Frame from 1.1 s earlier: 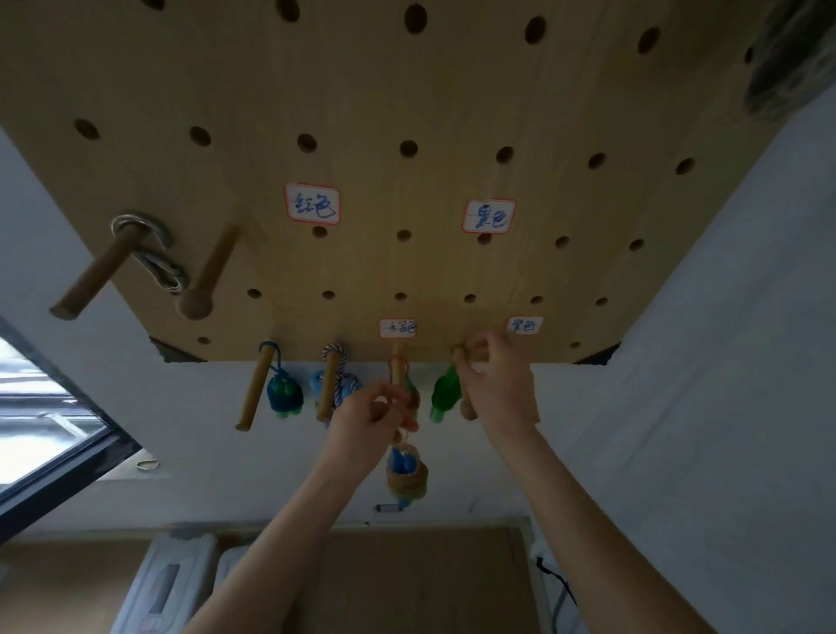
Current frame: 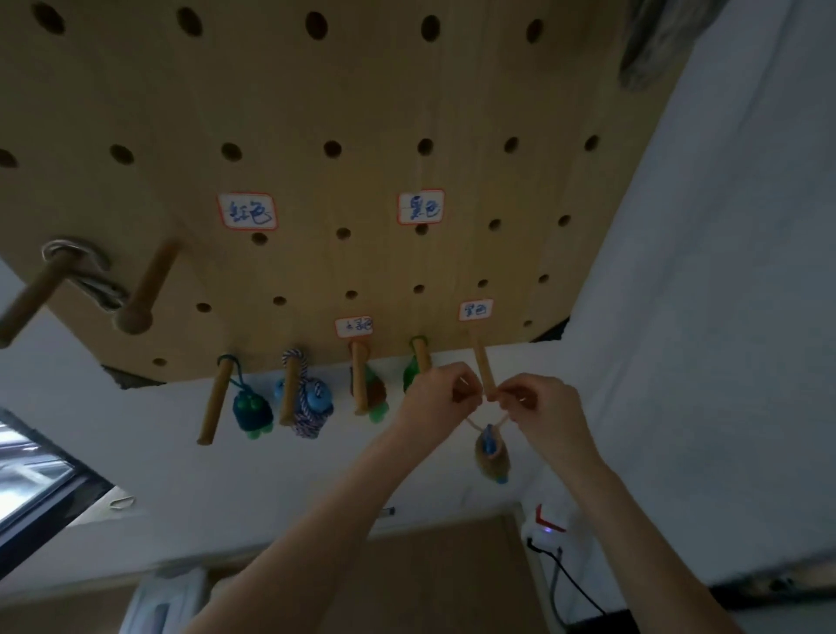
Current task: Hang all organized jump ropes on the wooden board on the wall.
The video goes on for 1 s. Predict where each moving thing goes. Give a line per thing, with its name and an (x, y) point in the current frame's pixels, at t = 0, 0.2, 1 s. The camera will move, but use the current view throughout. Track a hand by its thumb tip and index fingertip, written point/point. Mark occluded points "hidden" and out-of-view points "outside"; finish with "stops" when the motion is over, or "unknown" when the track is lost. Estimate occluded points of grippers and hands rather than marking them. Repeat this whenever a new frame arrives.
coiled tan jump rope with blue handles: (491, 454) (490, 426) (468, 404)
left hand: (475, 395)/(475, 388) (467, 366)/(475, 358) (367, 385)/(365, 363)
right hand: (497, 394)/(490, 398) (506, 364)/(501, 370) (462, 354)/(458, 349)

